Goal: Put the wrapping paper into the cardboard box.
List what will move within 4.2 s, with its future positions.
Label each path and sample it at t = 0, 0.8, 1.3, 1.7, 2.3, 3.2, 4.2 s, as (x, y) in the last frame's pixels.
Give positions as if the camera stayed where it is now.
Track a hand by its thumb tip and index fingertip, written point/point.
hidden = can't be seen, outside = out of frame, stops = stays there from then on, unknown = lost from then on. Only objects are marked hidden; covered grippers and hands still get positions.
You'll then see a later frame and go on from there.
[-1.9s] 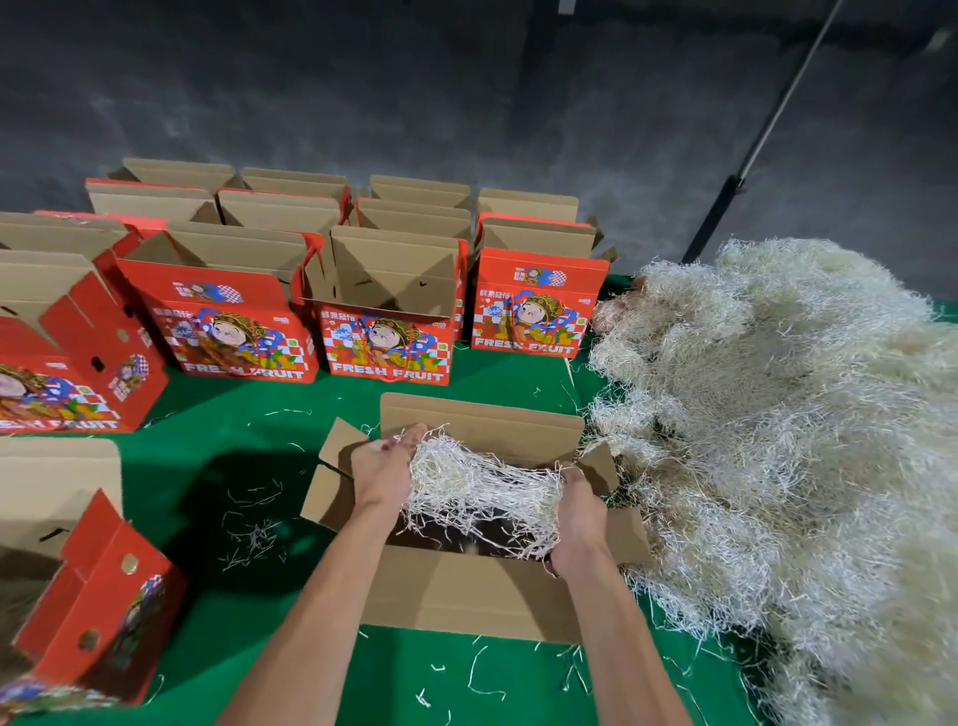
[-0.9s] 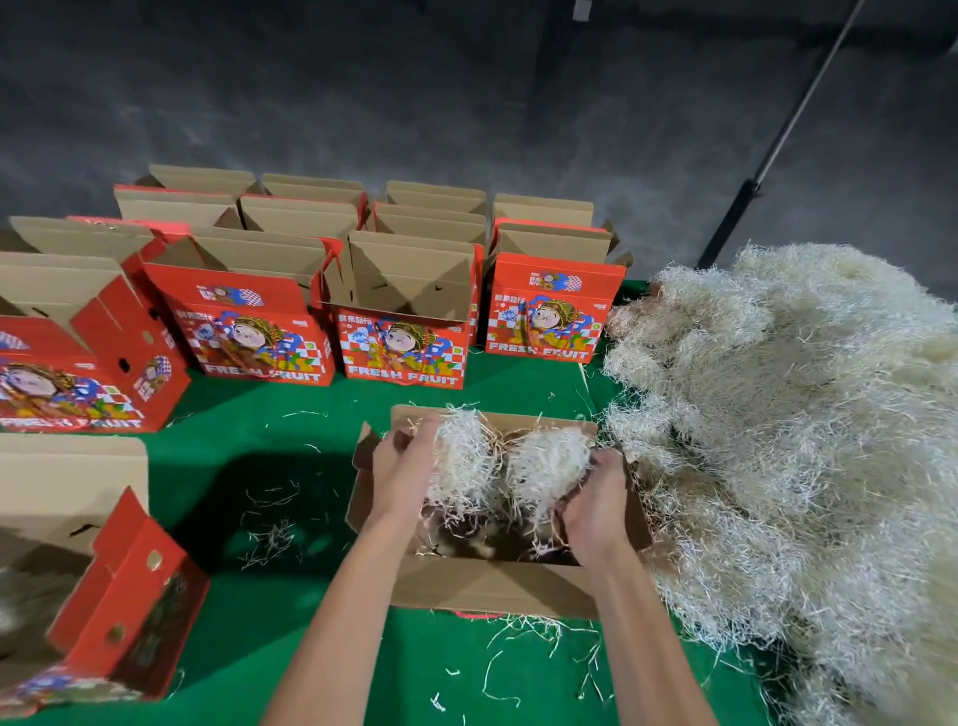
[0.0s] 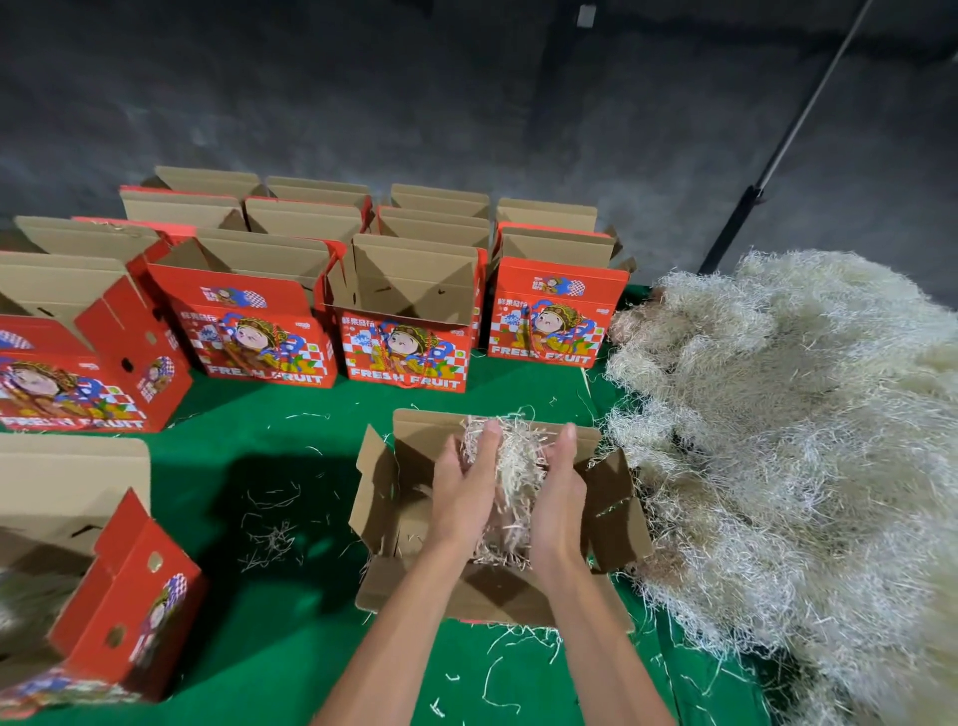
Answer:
left hand: (500, 424)/(453, 423) (479, 439)/(491, 450) (435, 419)/(440, 444) (473, 433)/(489, 444) (497, 450)/(499, 457) (460, 455)/(465, 456) (439, 421)/(426, 449)
right hand: (563, 431)/(539, 438) (541, 431)/(543, 444) (559, 432)/(531, 446) (539, 421)/(517, 435) (537, 430)/(516, 471) (549, 430)/(530, 465) (587, 412)/(575, 467)

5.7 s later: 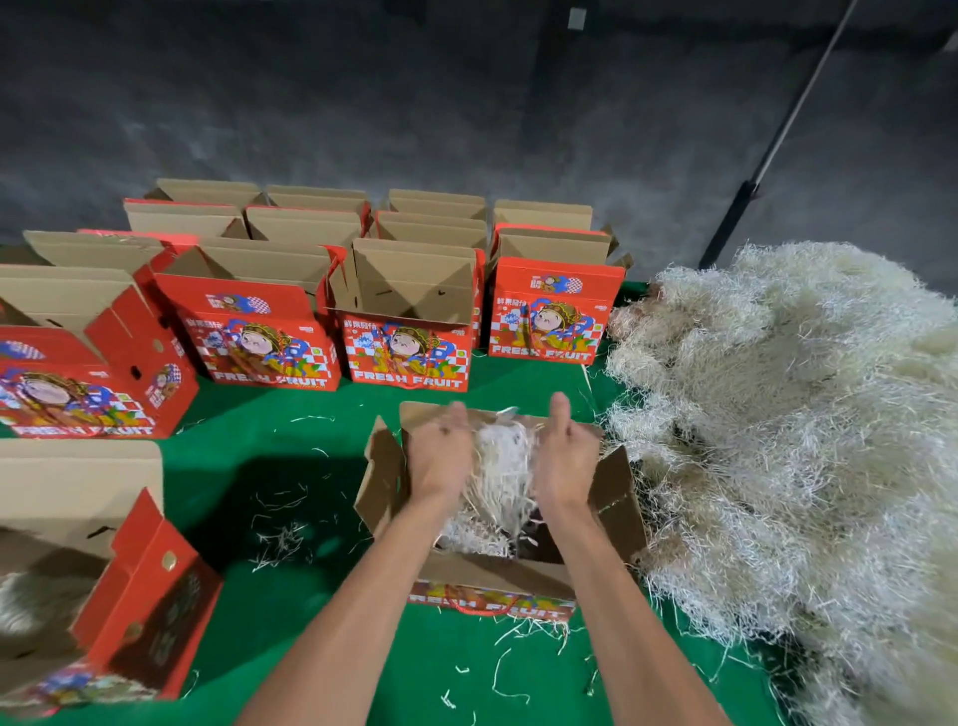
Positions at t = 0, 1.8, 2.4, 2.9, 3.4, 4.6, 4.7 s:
wad of white shredded paper: (497, 482) (471, 544) (481, 547) (488, 550) (484, 556) (486, 553) (477, 556)
left hand: (457, 403)/(467, 442) (409, 553)/(418, 535) (414, 554)/(413, 549) (449, 525)/(455, 525) (429, 550)/(441, 538) (438, 530)/(448, 523) (434, 519)/(453, 503)
right hand: (562, 398)/(547, 444) (514, 565)/(513, 548) (533, 574)/(534, 561) (519, 532)/(513, 535) (513, 583)/(494, 529) (510, 525)/(515, 532) (497, 538)/(499, 537)

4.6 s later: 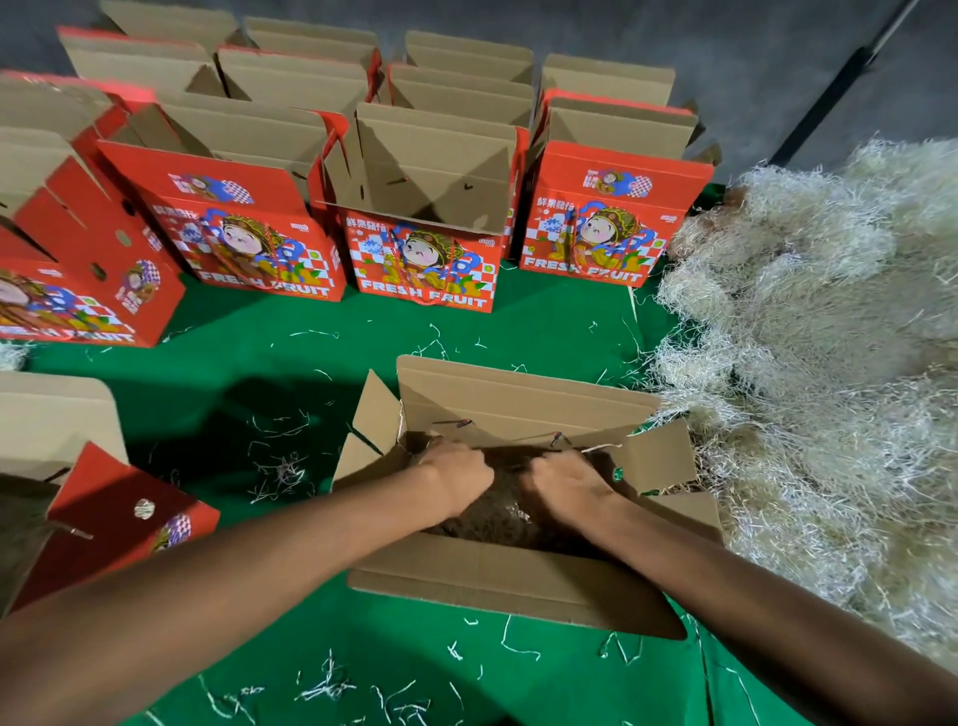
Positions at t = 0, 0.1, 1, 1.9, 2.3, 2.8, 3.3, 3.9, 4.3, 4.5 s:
wad of white shredded paper: (506, 509) (496, 511) (496, 511) (104, 581) stops
red cardboard fruit box: (519, 494) (519, 494) (519, 494) (519, 494) (519, 494) (490, 516) (335, 562) (211, 574) (130, 564) (91, 572)
left hand: (453, 483)/(465, 474) (449, 471)/(472, 453) (447, 486)/(464, 477) (488, 478)/(481, 482) (573, 465)/(568, 471) (530, 566)/(518, 587) (364, 627)/(354, 635) (281, 570)/(273, 556) (199, 556)/(197, 534) (169, 540)/(181, 520)
right hand: (535, 481)/(540, 487) (519, 493)/(521, 489) (535, 498)/(536, 495) (561, 484)/(545, 468) (630, 439)/(633, 404) (639, 492)/(626, 454) (484, 530)/(481, 471) (357, 552)/(361, 503) (261, 551)/(270, 493) (220, 545)/(226, 480)

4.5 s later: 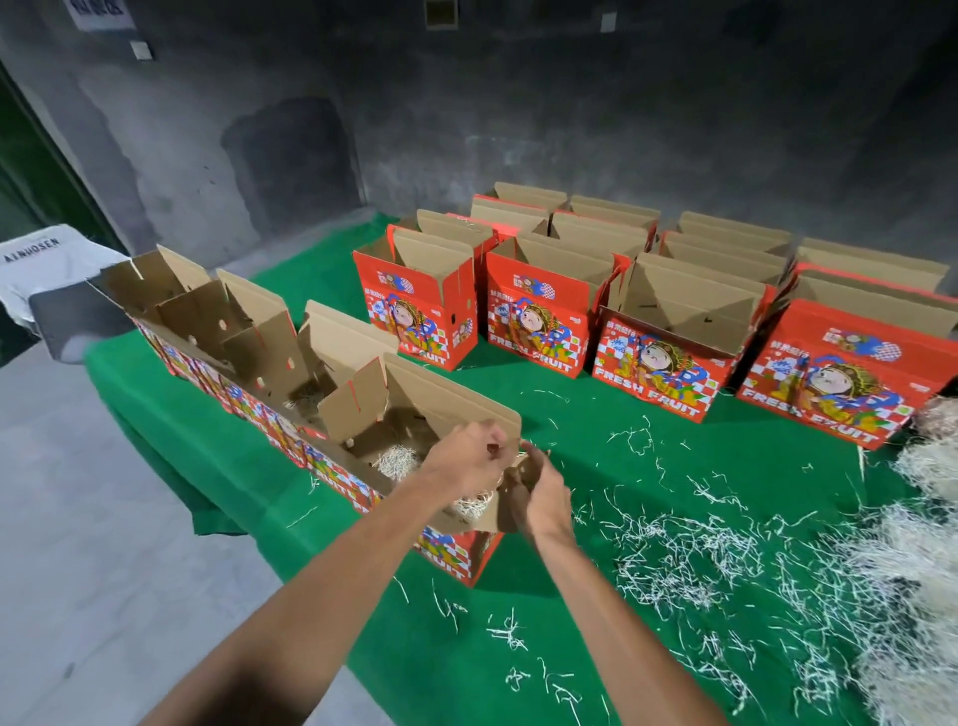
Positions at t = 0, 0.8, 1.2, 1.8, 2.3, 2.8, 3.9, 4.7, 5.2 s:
red cardboard fruit box: (422, 472) (476, 444) stops
red cardboard fruit box: (416, 299) (416, 299) (416, 307) (510, 362) (692, 472) (721, 518) (720, 559) (834, 572) (834, 572)
left hand: (504, 452)/(508, 447) (454, 282)/(458, 275) (421, 287)/(437, 282) (535, 340)/(547, 341) (787, 512)/(790, 512) (850, 567)/(788, 588) (772, 603)/(727, 630) outside outside
right hand: (512, 475)/(523, 442) (467, 283)/(472, 269) (452, 279)/(468, 281) (560, 333)/(569, 343) (813, 476)/(802, 469) (880, 560)/(896, 563) (817, 613)/(786, 618) outside outside

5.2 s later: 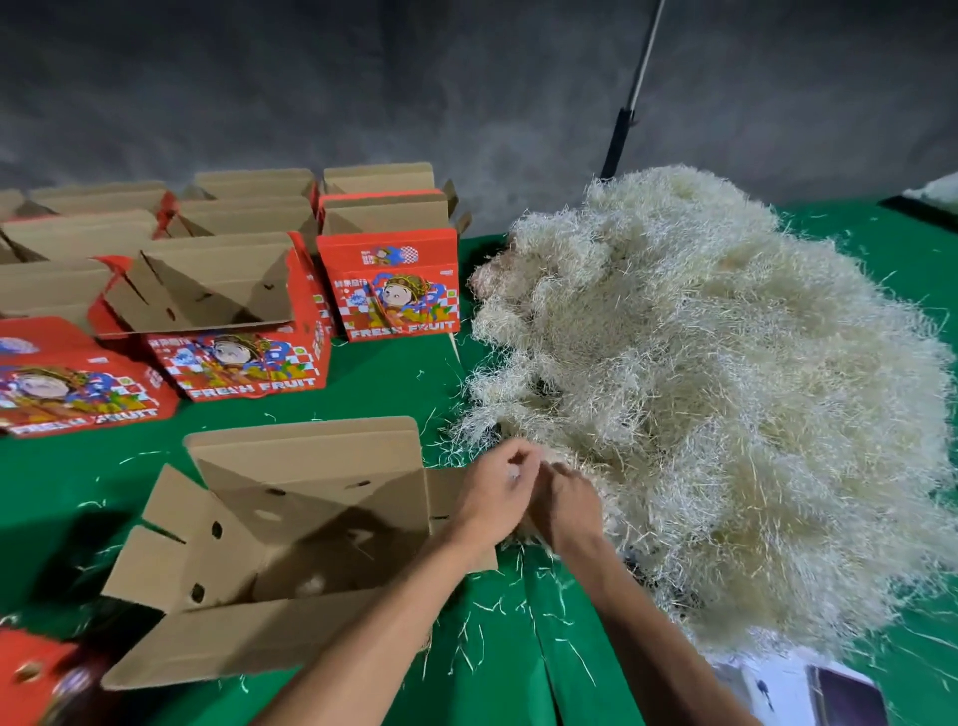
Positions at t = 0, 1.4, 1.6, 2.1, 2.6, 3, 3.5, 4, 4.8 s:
wad of white shredded paper: (542, 470) (353, 326) (361, 324) (345, 290) (282, 283) (346, 335) (406, 376) (256, 368) (338, 322)
left hand: (539, 454)/(545, 452) (261, 277)/(295, 300) (273, 278)/(302, 307) (300, 259)/(337, 290) (200, 259)/(226, 283) (305, 280)/(339, 318) (388, 343)/(399, 364) (200, 352)/(253, 344) (318, 337)/(333, 350)
right hand: (533, 485)/(539, 473) (436, 248)/(447, 298) (453, 242)/(449, 296) (368, 268)/(384, 284) (412, 333)/(445, 345) (444, 295)/(463, 325) (483, 323)/(494, 307) (622, 345)/(638, 332) (418, 383)/(422, 392)

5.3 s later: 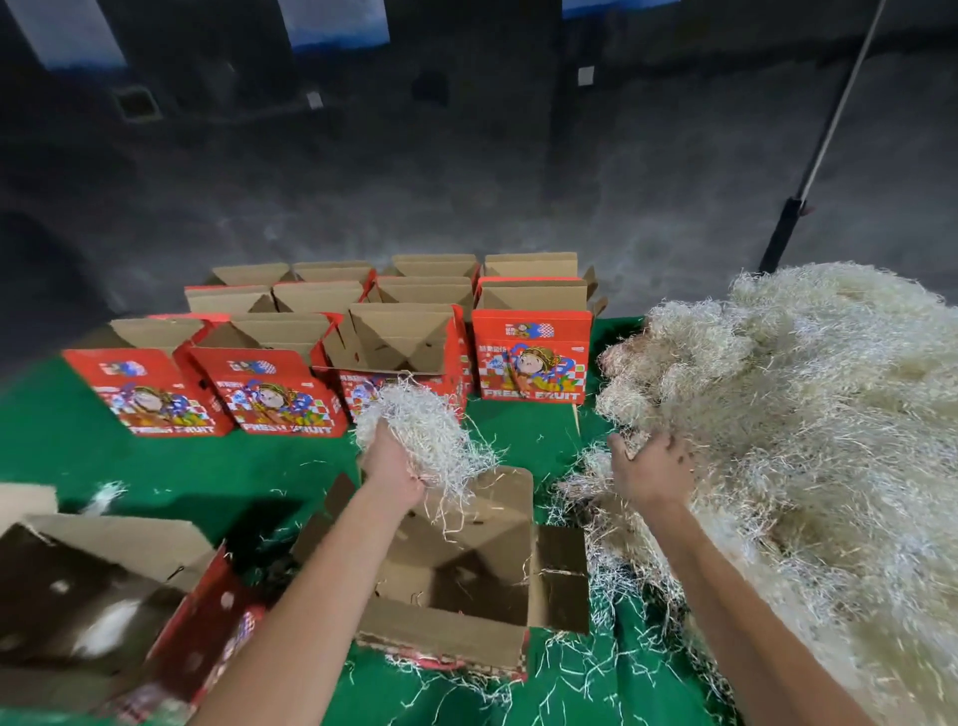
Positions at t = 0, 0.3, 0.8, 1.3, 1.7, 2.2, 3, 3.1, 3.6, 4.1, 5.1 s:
wad of white shredded paper: (422, 434) (447, 434) (410, 496) (406, 480) (413, 481) (406, 477) (398, 479) (402, 484) (410, 477) (411, 480) (404, 500)
left hand: (400, 415)/(403, 428) (419, 411)/(429, 411) (394, 449)/(379, 466) (348, 422)/(364, 438) (399, 440)/(412, 451) (396, 422)/(385, 426) (352, 425)/(388, 446) (403, 471)/(410, 475) (380, 440)/(399, 446) (350, 436)/(390, 446) (382, 448)/(416, 464)
right hand: (614, 434)/(654, 439) (431, 450)/(450, 435) (451, 457)/(438, 450) (460, 430)/(472, 434) (424, 424)/(439, 454) (437, 412)/(447, 455) (429, 423)/(442, 409) (380, 456)/(409, 441) (421, 451)/(445, 436) (491, 447)/(482, 449) (409, 445)/(435, 443)

